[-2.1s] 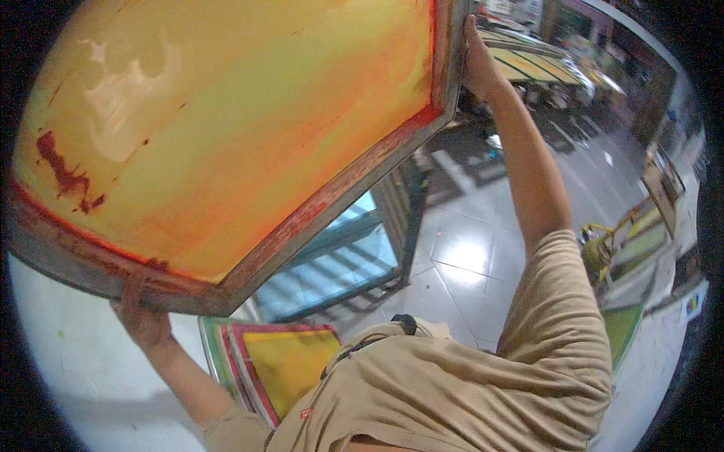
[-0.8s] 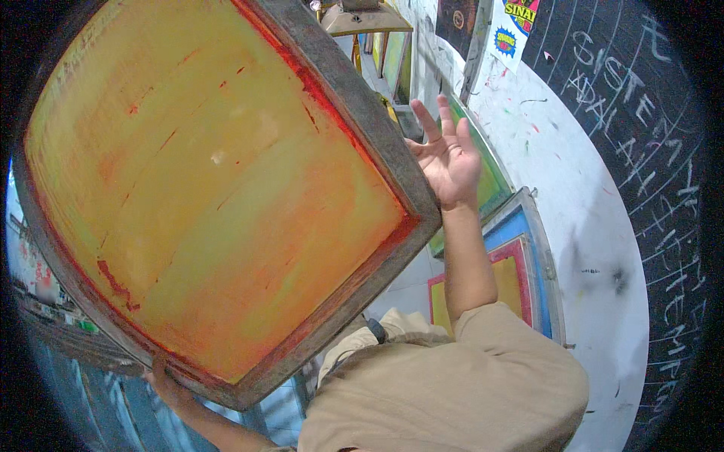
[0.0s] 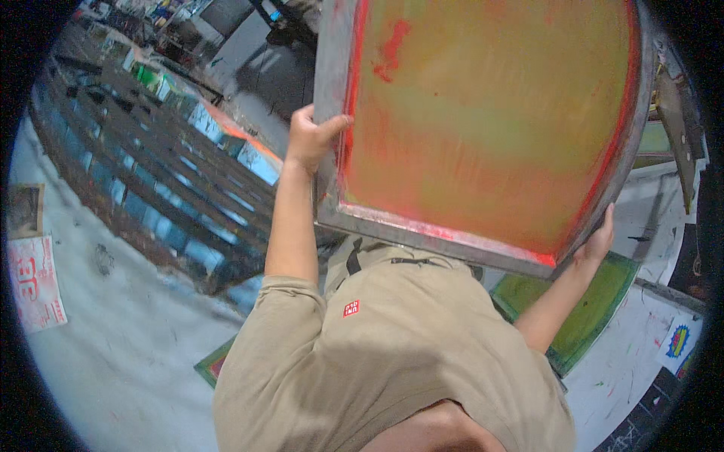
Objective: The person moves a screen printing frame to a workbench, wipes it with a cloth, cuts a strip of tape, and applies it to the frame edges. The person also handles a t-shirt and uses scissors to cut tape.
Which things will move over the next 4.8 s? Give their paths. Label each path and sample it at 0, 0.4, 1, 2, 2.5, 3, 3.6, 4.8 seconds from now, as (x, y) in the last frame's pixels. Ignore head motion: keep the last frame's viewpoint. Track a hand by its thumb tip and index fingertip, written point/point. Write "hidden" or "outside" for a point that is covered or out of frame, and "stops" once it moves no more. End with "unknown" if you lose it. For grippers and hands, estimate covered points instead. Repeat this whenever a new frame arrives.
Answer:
metal screen printing frame with yellow-orange mesh: (486, 102) (522, 136) (551, 134) (591, 124) (623, 130) (633, 130) (646, 96) (666, 87)
left hand: (349, 118)/(344, 110) (365, 94)/(394, 106) (440, 84)/(439, 103) (484, 62)/(483, 78) (550, 72)/(545, 84) (583, 77)/(573, 82) (604, 61)/(598, 67) (637, 61)/(635, 63)
right hand: (610, 204)/(598, 192) (604, 269)/(594, 259) (581, 267)/(575, 267) (600, 248)/(596, 252) (626, 240)/(622, 248) (642, 207)/(636, 215) (665, 152)/(664, 159) (679, 122)/(678, 127)

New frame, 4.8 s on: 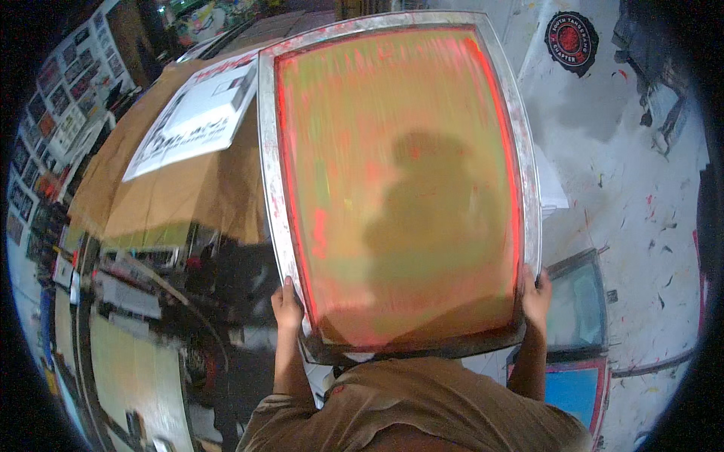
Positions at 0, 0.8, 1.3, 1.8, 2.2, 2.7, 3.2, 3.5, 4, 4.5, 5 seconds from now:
metal screen printing frame with yellow-orange mesh: (405, 181) (395, 63) (375, 29) (362, 7) (346, 2) outside outside outside outside outside outside
left hand: (288, 277)/(295, 297) (329, 111)/(335, 121) (330, 60)/(334, 65) (330, 30)/(333, 35) (324, 21)/(327, 25) (319, 10)/(318, 12) outside/(293, 2) outside outside outside/(259, 2) (249, 5)/(246, 9)
right hand: (529, 265)/(529, 263) (477, 94)/(480, 103) (433, 42)/(437, 49) (399, 10)/(402, 15) (380, 3)/(383, 6) (367, 2)/(373, 3) outside outside outside outside outside

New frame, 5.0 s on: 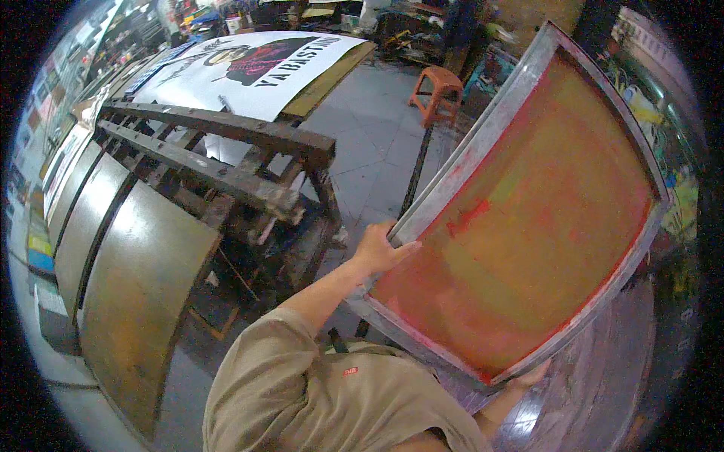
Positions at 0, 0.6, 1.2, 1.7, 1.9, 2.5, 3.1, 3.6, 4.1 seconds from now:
metal screen printing frame with yellow-orange mesh: (532, 220) (492, 110) (458, 52) (439, 23) (417, 15) outside outside outside (254, 2)
left hand: (419, 248)/(399, 232) (429, 165)/(412, 161) (419, 84)/(405, 83) (418, 43)/(406, 43) (406, 39)/(397, 41) (362, 22)/(354, 25) (324, 13)/(320, 17) (284, 10)/(280, 15) (257, 11)/(253, 15)
right hand: (549, 362)/(552, 343) (558, 199)/(548, 200) (524, 111)/(521, 118) (493, 67)/(489, 71) (474, 50)/(470, 55) unknown

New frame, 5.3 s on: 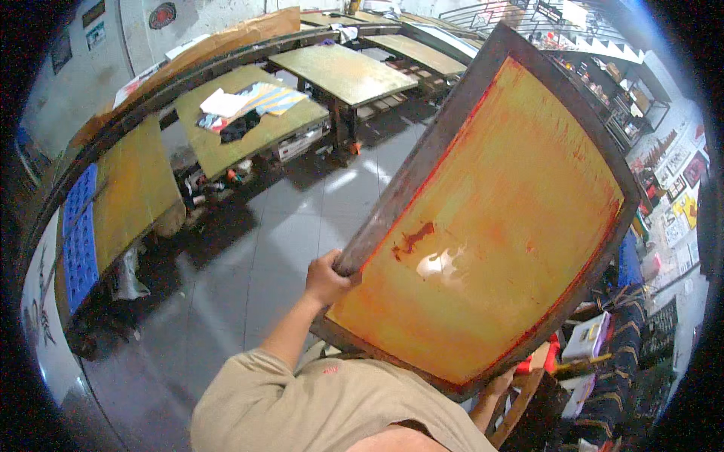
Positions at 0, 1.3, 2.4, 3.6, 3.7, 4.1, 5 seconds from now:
metal screen printing frame with yellow-orange mesh: (492, 220) (440, 71) (401, 84) (400, 81) (400, 82) (391, 86) (404, 76)
black cloth: (239, 128) (239, 128) (239, 128) (239, 128) (239, 128) (239, 128) (352, 75)
left hand: (358, 272)/(346, 263) (416, 88)/(409, 89) (395, 93)/(390, 98) (397, 85)/(386, 88) (397, 89)/(386, 92) (320, 124)/(313, 130) (340, 66)/(340, 70)
right hand: (508, 363)/(509, 354) (497, 102)/(497, 103) (453, 74)/(454, 74) (449, 72)/(449, 73) (450, 73)/(451, 75) (452, 75)/(455, 73) (437, 80)/(430, 73)

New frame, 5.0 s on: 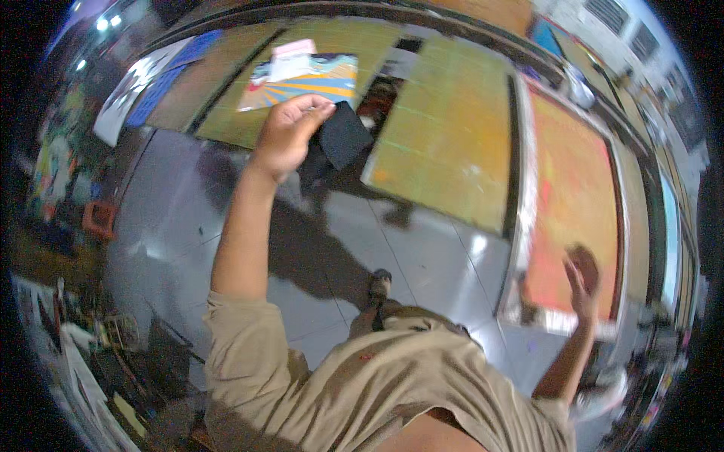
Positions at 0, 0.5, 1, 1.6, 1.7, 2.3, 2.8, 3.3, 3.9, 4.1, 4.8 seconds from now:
metal screen printing frame with yellow-orange mesh: (569, 198) (569, 198) (569, 198) (569, 198) (569, 198) (569, 198) (561, 204) (562, 211) (560, 211) (557, 213) (569, 219)
black cloth: (337, 141) (541, 368) (567, 368) (542, 349) (549, 352) (586, 325) (572, 225) (550, 195) (570, 204) (601, 247) (606, 264)
left hand: (328, 110)/(335, 117) (553, 354)/(544, 354) (549, 383)/(551, 369) (555, 354)/(556, 344) (550, 371)/(553, 362) (534, 286)/(532, 273) (520, 183)/(499, 153) (520, 188)/(502, 157) (523, 197)/(503, 157) (521, 196)/(505, 161) (542, 201)/(528, 173)
right hand: (568, 267)/(576, 246) (558, 372)/(559, 363) (589, 368)/(578, 362) (559, 360)/(567, 336) (546, 376)/(560, 352) (615, 328)/(613, 320) (560, 242)/(562, 222) (537, 229)/(539, 196) (567, 233)/(577, 211) (594, 267)/(603, 252) (599, 283)/(609, 271)

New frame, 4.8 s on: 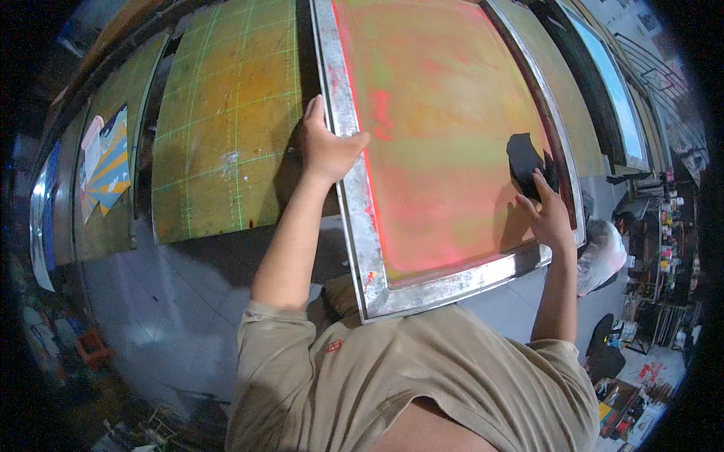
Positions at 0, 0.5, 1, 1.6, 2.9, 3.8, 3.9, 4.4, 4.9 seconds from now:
metal screen printing frame with yellow-orange mesh: (447, 124) (456, 119) (460, 120) (461, 122) (459, 120) (464, 141) (464, 139) (468, 134) (464, 119)
black cloth: (527, 165) (432, 170) (423, 146) (437, 196) (436, 190) (427, 187) (415, 197) (409, 189) (444, 217)
left hand: (366, 133)/(336, 103) (373, 135)/(333, 98) (376, 133)/(338, 98) (372, 133)/(333, 96) (375, 130)/(335, 95) (369, 122)/(329, 90) (370, 123)/(328, 90) (372, 123)/(328, 89) (363, 122)/(322, 91)
right hand: (522, 197)/(535, 174) (425, 218)/(426, 172) (422, 192)/(421, 164) (416, 110)/(397, 75) (447, 174)/(455, 148) (432, 221)/(416, 193) (412, 238)/(399, 204) (402, 236)/(394, 186) (461, 236)/(447, 224)

